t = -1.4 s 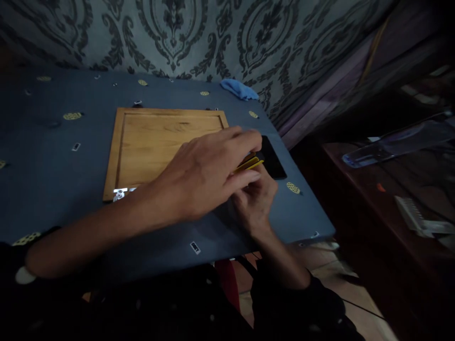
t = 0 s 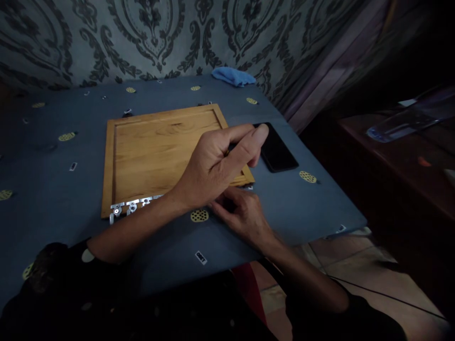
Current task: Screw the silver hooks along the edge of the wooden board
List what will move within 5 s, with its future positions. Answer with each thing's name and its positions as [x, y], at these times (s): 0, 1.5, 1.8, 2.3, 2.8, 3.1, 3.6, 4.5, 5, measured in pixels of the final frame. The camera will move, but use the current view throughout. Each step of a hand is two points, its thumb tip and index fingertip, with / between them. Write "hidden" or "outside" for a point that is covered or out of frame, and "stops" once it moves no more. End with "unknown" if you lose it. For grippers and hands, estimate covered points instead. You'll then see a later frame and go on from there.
yellow-handled screwdriver: [230, 150] [195, 129] [179, 152] [155, 167] [141, 149] stops
silver metal hook: hidden hidden hidden [26, 147] [26, 147] [31, 150] [38, 153] [53, 167] [68, 164]
left hand: [277, 122]/[246, 168] [214, 113]/[212, 133] [194, 134]/[187, 147] [141, 158]/[136, 160] [108, 145]/[108, 141] [78, 142]/[66, 135] [55, 153]/[43, 147] [54, 155]/[52, 152] [67, 155]/[67, 153]
right hand: [209, 199]/[219, 209] [224, 187]/[219, 190] [222, 186]/[217, 189] [194, 155]/[192, 161] [191, 149]/[191, 154] stops

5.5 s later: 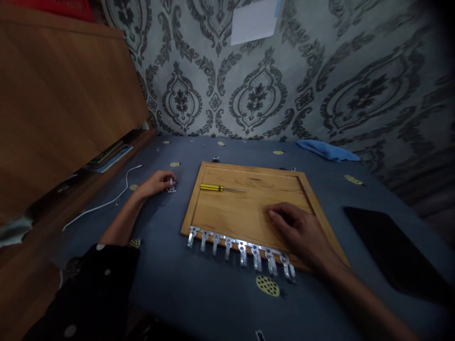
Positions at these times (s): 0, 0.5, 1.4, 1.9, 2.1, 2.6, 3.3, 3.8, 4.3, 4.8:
silver metal hook: [172, 187] [182, 192] [206, 204] [207, 205] [221, 210] [220, 211] [224, 210] [224, 211] [233, 210] [274, 225]
left hand: [177, 183]/[177, 182] [185, 184]/[184, 187] [201, 201]/[200, 198] [199, 196]/[203, 195] [209, 202]/[218, 198] [209, 202]/[216, 197] [209, 203]/[216, 203] [216, 210]/[215, 211] [230, 206]/[227, 202] [258, 218]/[261, 213]
right hand: [269, 211]/[265, 212] [270, 212]/[264, 213] [269, 214]/[264, 216] [269, 214]/[265, 216] [269, 214]/[265, 217] [247, 216]/[239, 211] [232, 216]/[230, 219] [234, 217]/[230, 219] [239, 220]/[236, 220] [270, 236]/[270, 237]

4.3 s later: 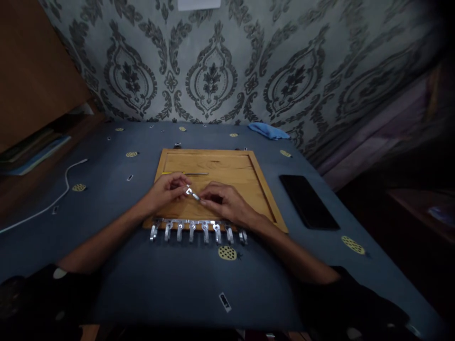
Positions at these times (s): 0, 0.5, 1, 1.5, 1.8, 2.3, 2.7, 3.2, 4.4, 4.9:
silver metal hook: [192, 193] [221, 200] [226, 199] [247, 221] [246, 222] [253, 225] [255, 229] stops
left hand: [192, 190]/[190, 186] [216, 196]/[219, 191] [220, 198]/[227, 193] [243, 213]/[249, 213] [236, 211]/[245, 217] [235, 214]/[244, 220] [233, 217]/[246, 222] [234, 219]/[249, 224] [238, 225]/[254, 235] [233, 225]/[241, 238]
right hand: [202, 202]/[199, 202] [227, 210]/[227, 211] [232, 211]/[234, 214] [251, 232]/[250, 236] [249, 234]/[249, 239] [253, 234]/[255, 244] [255, 237]/[257, 247] [256, 242]/[261, 253] [257, 242]/[263, 251] [257, 239]/[260, 248]

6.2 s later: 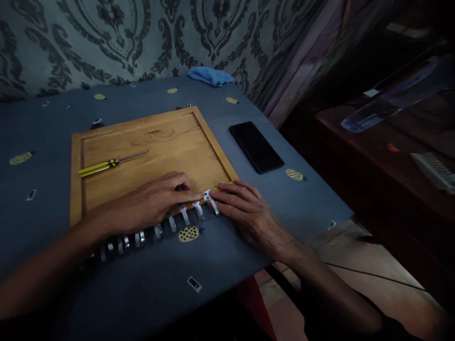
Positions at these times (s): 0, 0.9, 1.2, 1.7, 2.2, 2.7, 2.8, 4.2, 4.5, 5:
left hand: [189, 204]/[209, 206] [190, 201]/[207, 201] [191, 203]/[209, 204] [191, 205]/[206, 206] [190, 204]/[208, 204] [186, 203]/[205, 204] [186, 202]/[205, 204] [188, 199]/[204, 203] [186, 198]/[203, 202] [185, 198]/[204, 196]

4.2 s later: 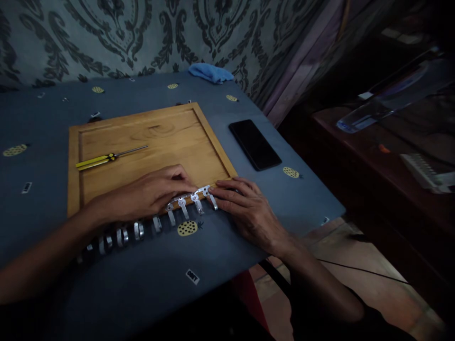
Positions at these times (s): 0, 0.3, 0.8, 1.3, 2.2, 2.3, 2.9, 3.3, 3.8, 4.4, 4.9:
left hand: [188, 193]/[203, 198] [186, 193]/[203, 197] [185, 192]/[203, 191] [189, 199]/[207, 198] [188, 196]/[208, 197] [188, 195]/[207, 197] [183, 191]/[202, 199] [182, 191]/[202, 198] [185, 193]/[201, 200] [186, 193]/[202, 201] [160, 176]/[177, 178]
right hand: [224, 205]/[205, 202] [224, 204]/[204, 201] [222, 203]/[205, 202] [222, 203]/[204, 201] [223, 204]/[206, 202] [221, 205]/[206, 203] [221, 206]/[207, 203] [212, 214]/[205, 204] [213, 209]/[205, 203] stops

